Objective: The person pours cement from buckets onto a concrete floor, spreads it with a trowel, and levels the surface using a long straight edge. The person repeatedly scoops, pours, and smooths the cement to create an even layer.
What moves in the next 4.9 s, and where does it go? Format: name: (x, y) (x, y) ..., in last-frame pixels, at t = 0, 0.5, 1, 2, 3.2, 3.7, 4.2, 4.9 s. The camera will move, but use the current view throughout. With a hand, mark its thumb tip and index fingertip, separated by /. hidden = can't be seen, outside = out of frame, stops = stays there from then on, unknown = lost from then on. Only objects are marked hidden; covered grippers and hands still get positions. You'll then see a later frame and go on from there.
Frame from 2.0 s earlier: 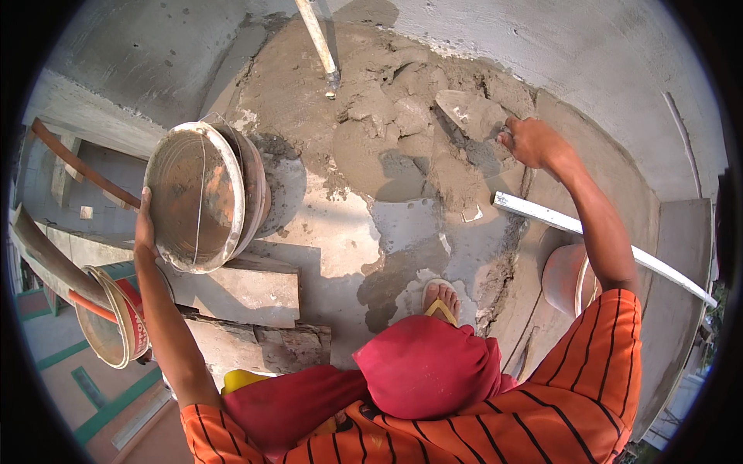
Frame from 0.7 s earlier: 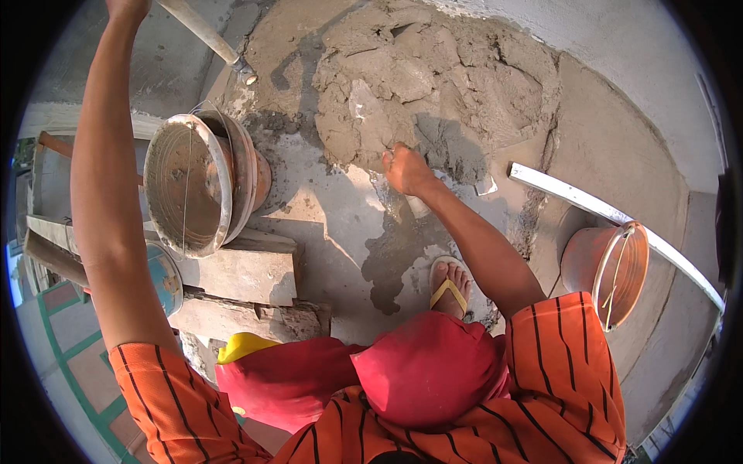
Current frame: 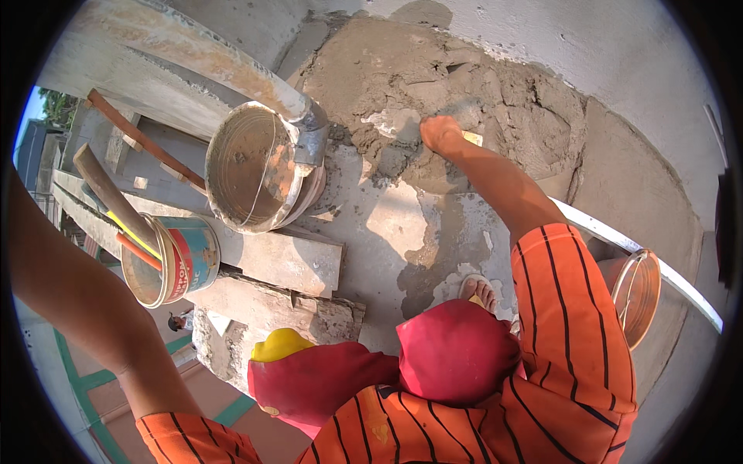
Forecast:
steel trowel with pale handle: (404, 126) (449, 109) (428, 73) (444, 149) stops
long stained white PVC pipe: (291, 33) (214, 76) (222, 89) (265, 115) (218, 78) (214, 90) (292, 14) outside
orange bucket with yellow handle: (627, 296) (627, 296) (627, 296) (626, 302) hidden (457, 149) (523, 157) (506, 178)
right hand: (423, 136)/(425, 133) (476, 127)/(478, 120) (435, 102)/(435, 100) (642, 331)/(641, 327) unknown

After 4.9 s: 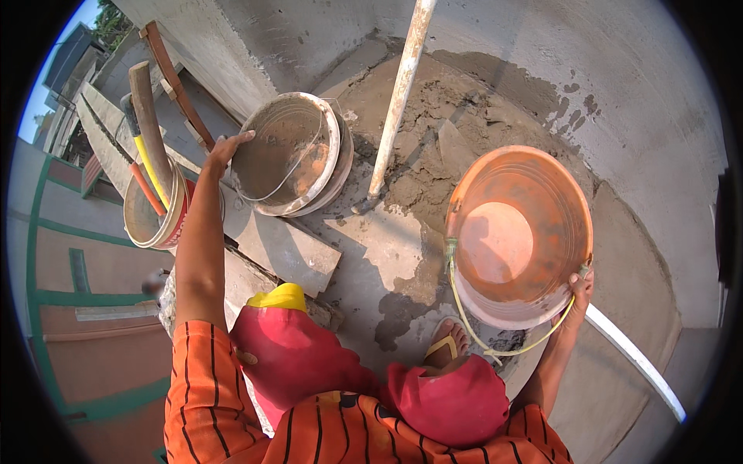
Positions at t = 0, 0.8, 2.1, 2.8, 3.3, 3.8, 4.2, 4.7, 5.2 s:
steel trowel with pale handle: (456, 151) (456, 151) (456, 151) (456, 151) (456, 151) (456, 151) (466, 164) (576, 245) (534, 274)
long stained white PVC pipe: (405, 75) (405, 75) (405, 75) (405, 75) (405, 75) (405, 75) (412, 98) (360, 86) (351, 91)
stack of cement-coated buckets: (293, 154) (288, 134) (130, 337) (87, 227) hidden hidden hidden hidden hidden
orange bucket with yellow handle: (519, 238) (443, 216) hidden hidden hidden hidden hidden hidden hidden
left hand: (260, 127)/(247, 124) (211, 148)/(218, 137) (112, 346)/(129, 339) (103, 299)/(114, 293) (170, 375)/(186, 359) (331, 193)/(334, 179) (414, 96)/(406, 103) (350, 100)/(346, 103) (346, 98)/(341, 94)
right hand: (578, 278)/(584, 260) (511, 257)/(522, 236) (87, 263)/(155, 270) (145, 299)/(158, 285) (383, 411)/(406, 392) (492, 268)/(499, 256) (466, 206)/(482, 194) (560, 287)/(571, 281) (539, 323)/(547, 312)

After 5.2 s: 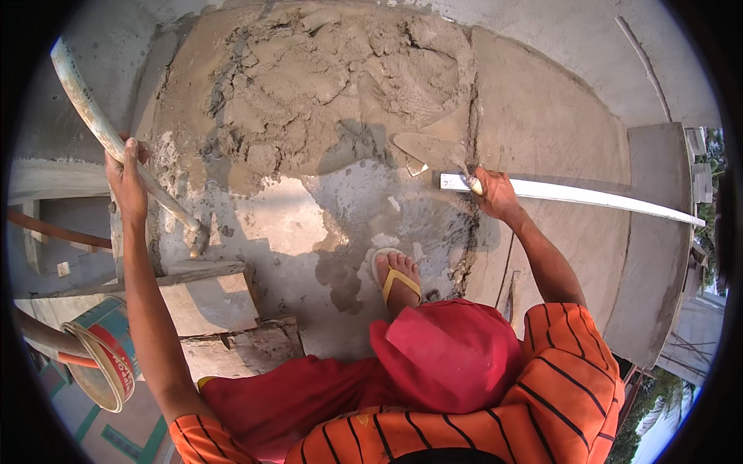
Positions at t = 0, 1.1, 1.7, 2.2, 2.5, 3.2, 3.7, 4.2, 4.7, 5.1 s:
steel trowel with pale handle: (441, 157) (478, 58) (483, 35) (396, 38) (341, 47) (326, 44) (273, 60) (246, 30) (237, 20) (247, 34)
long stained white PVC pipe: (114, 142) (91, 76) stops
left hand: (131, 138)/(129, 134) (156, 252)/(151, 252) (167, 279)/(164, 277) (176, 285)/(167, 278) (179, 276)/(169, 269) (182, 279)/(174, 275) (180, 266)/(173, 263) (180, 273)/(174, 272) stops
right hand: (478, 193)/(479, 179) (497, 87)/(504, 81) (487, 49)/(488, 56) (409, 54)/(409, 61) (338, 45)/(341, 52) (336, 61)/(335, 73) (271, 52)/(272, 61) (259, 40)/(268, 45) (242, 38)/(250, 44) (278, 34)/(272, 26)

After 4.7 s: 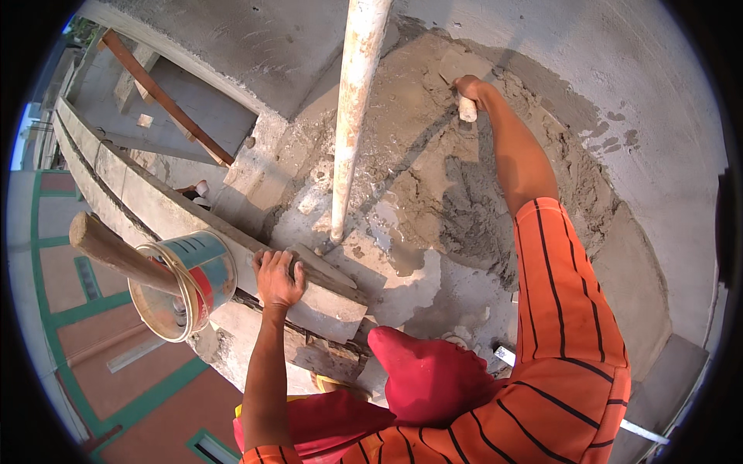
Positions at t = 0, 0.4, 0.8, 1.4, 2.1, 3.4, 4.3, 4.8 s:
steel trowel with pale handle: (462, 72) (461, 88) (478, 88) (422, 70) (436, 57) (581, 188) (601, 213) (578, 276)
left hand: (298, 265)/(292, 259) (298, 268)/(290, 263) (299, 268)/(292, 265) (297, 272)/(288, 269) (294, 274)/(287, 273) (287, 265)/(279, 261) (279, 264)/(273, 263) (285, 263)/(280, 261)
right hand: (455, 89)/(458, 99) (484, 106)/(481, 92) (480, 98)/(478, 102) (439, 70)/(441, 62) (453, 69)/(453, 70) (589, 197)/(588, 199) (606, 229)/(604, 235) (581, 293)/(576, 296)

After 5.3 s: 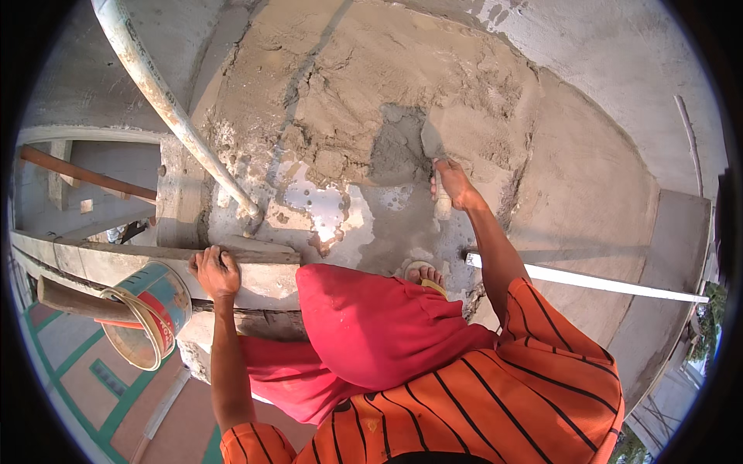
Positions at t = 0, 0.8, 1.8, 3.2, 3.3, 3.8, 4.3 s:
steel trowel with pale handle: (433, 148) (401, 185) (306, 99) (256, 95) (259, 61) (268, 47) (288, 36)
right hand: (438, 163)/(436, 166) (391, 207)/(391, 208) (305, 97)/(313, 105) (287, 86)/(283, 81) (286, 66)/(283, 60) (257, 70)/(267, 72) (259, 46)/(265, 44)

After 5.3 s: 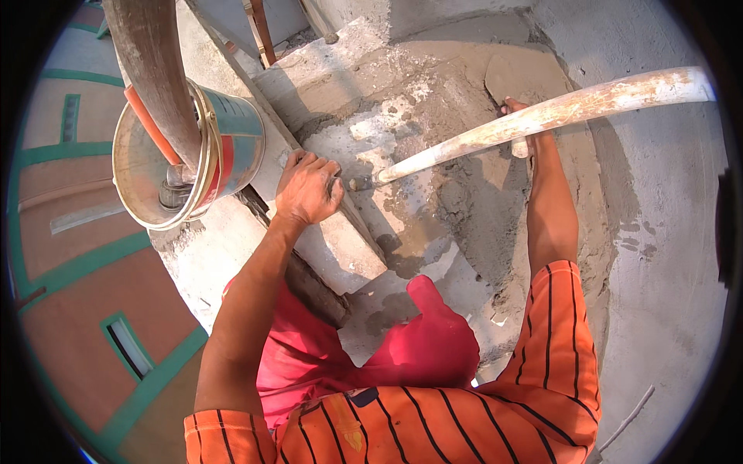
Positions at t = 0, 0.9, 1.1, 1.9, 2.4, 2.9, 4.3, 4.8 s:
steel trowel with pale handle: (504, 90) (478, 68) (454, 69) (411, 74) (435, 117) (538, 167) (554, 186) (533, 68)
left hand: (337, 182)/(334, 173) (338, 181)/(335, 172) (337, 183)/(334, 174) (336, 184)/(334, 176) (331, 179)/(328, 173) (328, 180)/(323, 175) (326, 181)/(320, 177) (322, 182)/(315, 178)
right hand: (504, 102)/(501, 114) (475, 86)/(487, 87) (465, 86)/(475, 81) (442, 81)/(442, 69) (454, 133)/(460, 130) (551, 170)/(549, 182) (564, 183)/(556, 180) (526, 78)/(525, 84)

